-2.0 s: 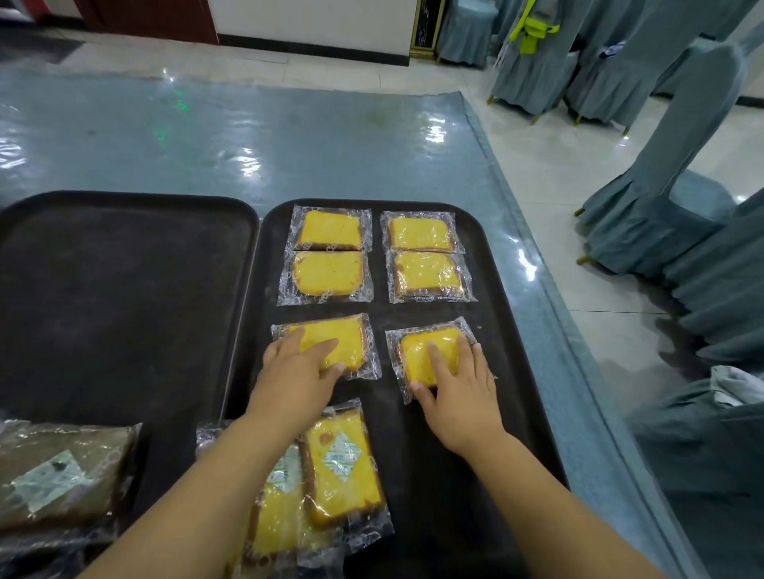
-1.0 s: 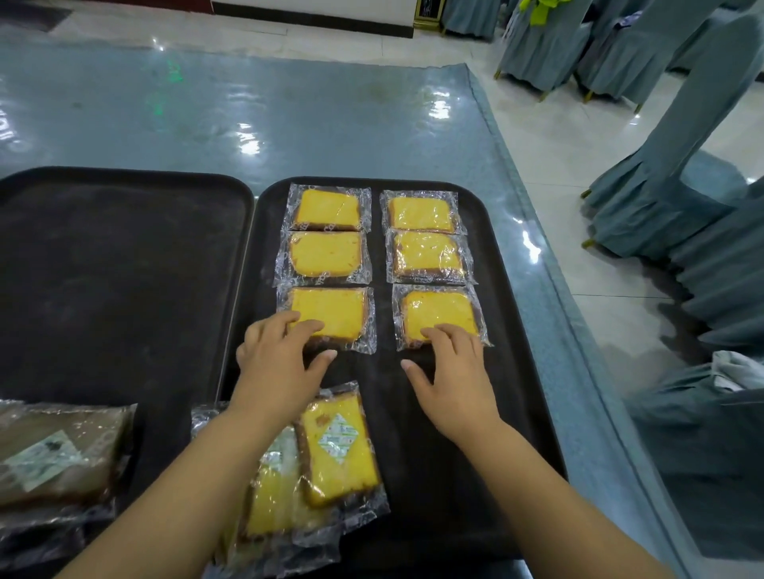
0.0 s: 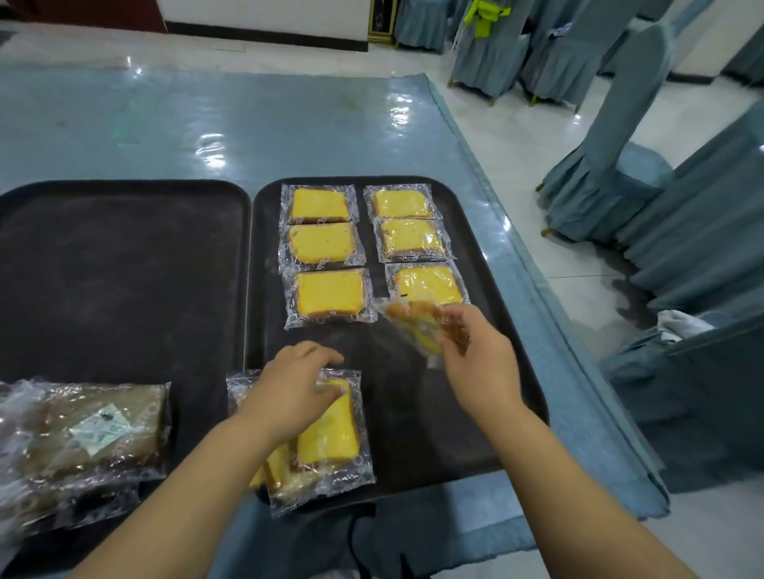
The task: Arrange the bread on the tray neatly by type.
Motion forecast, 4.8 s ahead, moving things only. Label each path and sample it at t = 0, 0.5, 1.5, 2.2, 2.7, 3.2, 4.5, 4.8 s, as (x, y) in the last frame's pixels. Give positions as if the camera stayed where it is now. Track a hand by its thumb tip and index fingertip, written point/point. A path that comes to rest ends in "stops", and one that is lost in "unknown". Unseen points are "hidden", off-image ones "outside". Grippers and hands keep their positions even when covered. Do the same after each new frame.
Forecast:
wrapped yellow bread slice: (418, 324) (436, 374) (449, 343) stops
wrapped yellow bread slice: (325, 421) (336, 421) (425, 449) (472, 410) (466, 420) (466, 416) (459, 416) (459, 416)
wrapped yellow bread slice: hidden (298, 446) (298, 446) (298, 446) (298, 446) (298, 446) (353, 381) (390, 351)
wrapped yellow bread slice: hidden hidden (254, 463) (254, 463) (254, 463) (254, 463) (283, 425) (296, 426)
left hand: (349, 380)/(346, 346) (348, 412)/(343, 357) (410, 420)/(387, 399) (435, 429)/(455, 427) (445, 445)/(442, 420) (417, 435)/(412, 415) (272, 397)/(245, 367) (284, 414)/(270, 382)
right hand: (440, 337)/(438, 313) (416, 411)/(419, 375) (460, 421)/(449, 396) (516, 417)/(507, 414) (501, 444)/(482, 412) (488, 430)/(481, 414) (385, 368)/(395, 365) (427, 344)/(434, 342)

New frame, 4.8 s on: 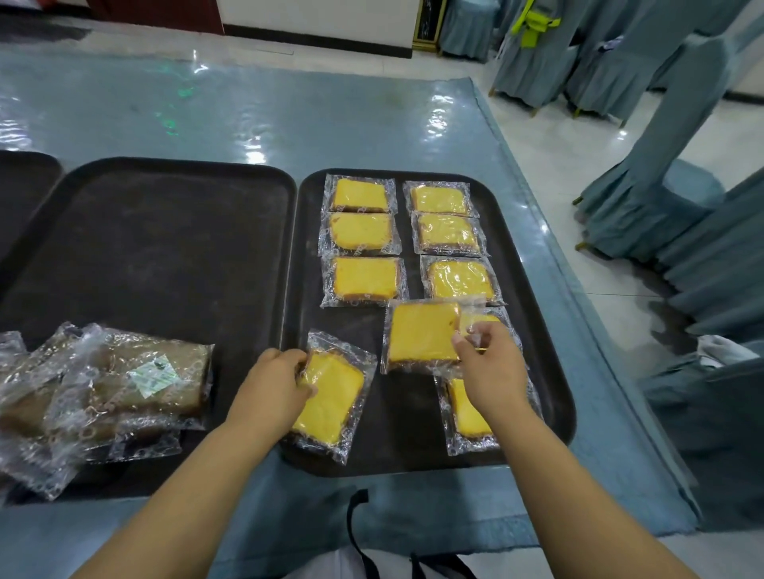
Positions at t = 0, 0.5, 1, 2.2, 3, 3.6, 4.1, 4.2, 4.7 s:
wrapped yellow bread slice: (424, 333) (451, 323) (388, 340) (361, 343) (358, 345) (360, 338) stops
wrapped yellow bread slice: (326, 398) (376, 410) (363, 410) stops
left hand: (316, 385)/(305, 355) (383, 406)/(384, 357) (348, 356)/(334, 334) (357, 381)/(346, 331) (351, 321)/(342, 282) (338, 354)/(338, 339) (208, 388)/(209, 378) (166, 383)/(170, 368) (122, 360)/(115, 314)
right hand: (459, 331)/(466, 330) (484, 324)/(492, 326) (424, 332)/(436, 324) (379, 385)/(379, 326) (367, 332)/(383, 278) (403, 345)/(399, 333) (277, 378)/(275, 369) (237, 376)/(239, 366) (161, 386)/(196, 330)

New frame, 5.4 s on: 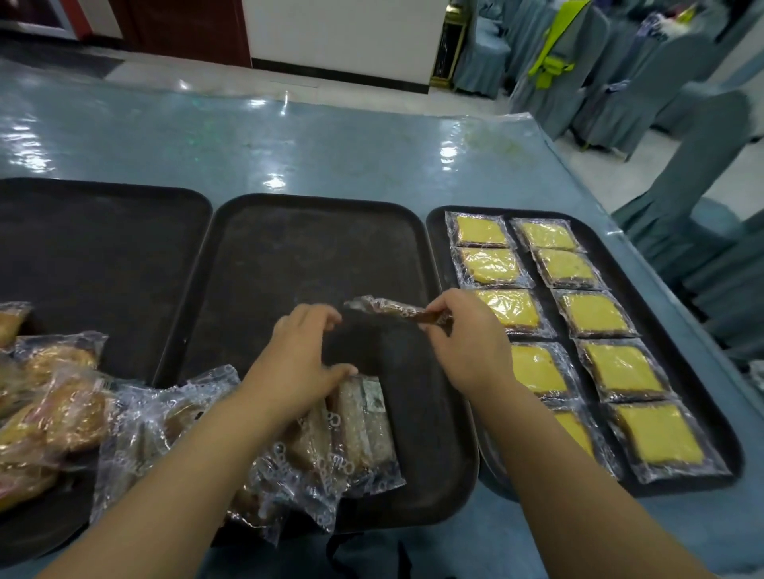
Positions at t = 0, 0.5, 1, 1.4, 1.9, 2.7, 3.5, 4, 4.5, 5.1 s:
wrapped brown bread slice: (394, 309) (397, 342) (372, 283) (376, 293) (374, 284) (370, 228) stops
wrapped brown bread slice: (364, 427) (356, 415) (292, 244) (261, 292) (266, 281) (284, 214) (283, 221) stops
wrapped brown bread slice: hidden hidden (337, 440) (337, 440) (337, 440) (337, 440) (337, 440) (338, 440) (371, 365) (377, 321)
wrapped brown bread slice: hidden hidden (293, 423) (293, 423) (293, 423) (293, 423) (293, 423) (292, 414) (294, 369) (275, 323)
left hand: (358, 365)/(344, 314) (348, 384)/(342, 361) (294, 259)/(292, 228) (302, 327)/(293, 317) (298, 320)/(295, 287) (312, 252)/(309, 219) (307, 326)/(304, 308) (306, 390)/(290, 339) (282, 340)/(288, 309) (252, 324)/(225, 310)
right hand: (427, 318)/(428, 313) (419, 367)/(417, 359) (396, 286)/(396, 279) (391, 312)/(383, 298) (339, 328)/(350, 290) (336, 261)/(348, 229) (346, 325)/(353, 296) (347, 430)/(364, 380) (389, 358)/(403, 349) (395, 331)/(412, 325)

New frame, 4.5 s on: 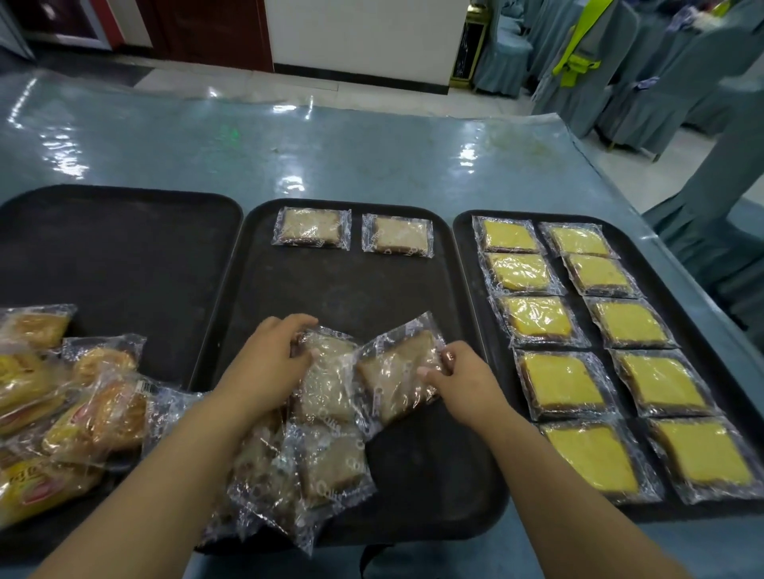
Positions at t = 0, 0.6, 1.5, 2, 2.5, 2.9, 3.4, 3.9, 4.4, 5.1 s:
wrapped brown bread slice: (400, 372) (405, 328) (401, 298) (399, 276) stops
wrapped brown bread slice: (325, 375) (304, 328) (304, 292) (300, 267) stops
wrapped brown bread slice: (333, 463) (333, 463) (333, 463) (333, 463) (333, 463) (335, 441) (362, 397) (393, 375) (401, 366) (412, 344)
wrapped brown bread slice: (272, 472) (272, 472) (272, 472) (272, 472) (272, 472) (272, 472) (272, 472) (291, 461) (306, 380) (300, 332)
left hand: (316, 346)/(321, 316) (284, 329)/(257, 315) (324, 305)/(323, 279) (320, 278)/(317, 254) (321, 300)/(313, 287) (322, 413)/(309, 384) (341, 383)/(333, 362) (306, 443)/(304, 402) (308, 359)/(311, 336) (309, 357)/(318, 331)
right hand: (420, 366)/(434, 357) (425, 338)/(441, 332) (365, 329)/(374, 294) (365, 305)/(373, 271) (374, 320)/(381, 295) (375, 410)/(375, 386) (390, 406)/(384, 389) (430, 367)/(415, 337) (400, 390)/(403, 360) (415, 369)/(397, 331)

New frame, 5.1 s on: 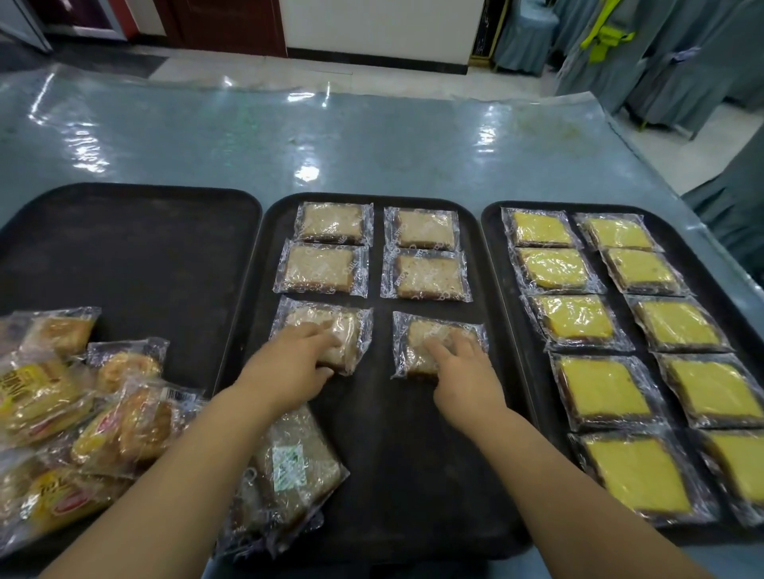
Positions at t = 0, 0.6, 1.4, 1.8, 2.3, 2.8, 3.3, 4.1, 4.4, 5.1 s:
wrapped brown bread slice: (438, 346) (429, 335) stops
wrapped brown bread slice: (296, 463) (296, 463) (296, 463) (303, 473) (331, 486) (450, 412) (463, 463) (444, 513) (334, 557) (334, 557)
wrapped brown bread slice: hidden hidden hidden hidden hidden (257, 486) (279, 482) (283, 479) (315, 454) (338, 419)
wrapped brown bread slice: hidden hidden hidden hidden hidden hidden hidden hidden (235, 540) (260, 483)
left hand: (334, 364)/(343, 336) (371, 375)/(362, 336) (333, 377)/(325, 351) (308, 450)/(287, 400) (330, 433)/(344, 380) (351, 437)/(330, 401) (321, 490)/(269, 441) (280, 470)/(283, 400) (309, 457)/(298, 389) (256, 453)/(232, 393)
right hand: (445, 377)/(425, 335) (398, 376)/(406, 325) (395, 390)/(399, 347) (377, 452)/(378, 411) (369, 465)/(376, 403) (478, 417)/(467, 402) (415, 502)/(412, 440) (370, 452)/(388, 399) (347, 437)/(391, 380) (392, 425)/(389, 397)

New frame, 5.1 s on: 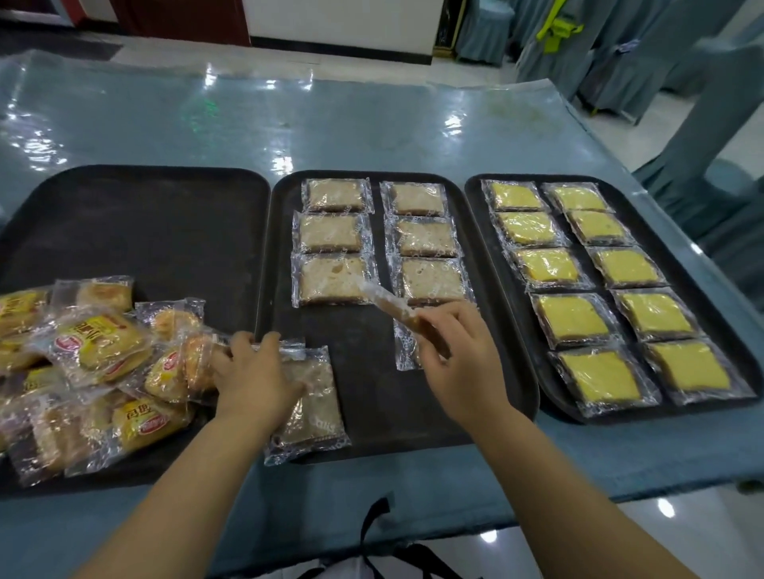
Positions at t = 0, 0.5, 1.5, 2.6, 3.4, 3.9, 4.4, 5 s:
wrapped brown bread slice: (414, 343) (414, 343) (453, 338) (458, 330) stops
wrapped brown bread slice: (395, 307) (456, 413) (461, 402) (463, 396) stops
wrapped brown bread slice: (307, 402) (323, 394) (326, 392) (335, 385) (385, 330) (379, 320) (337, 333) (335, 334)
wrapped brown bread slice: hidden hidden hidden (283, 379) (330, 397) (345, 404) (339, 404) (341, 409)
left hand: (303, 376)/(275, 332) (324, 379)/(310, 341) (329, 390)/(299, 346) (323, 379)/(267, 350) (337, 401)/(330, 359) (344, 402)/(318, 373) (315, 366)/(307, 334) (326, 370)/(319, 329)
right hand: (422, 330)/(418, 309) (464, 453)/(445, 428) (419, 380)/(433, 341) (357, 402)/(377, 362) (413, 324)/(416, 303) (409, 306)/(415, 288) (360, 314)/(376, 295) (344, 355)/(350, 325)

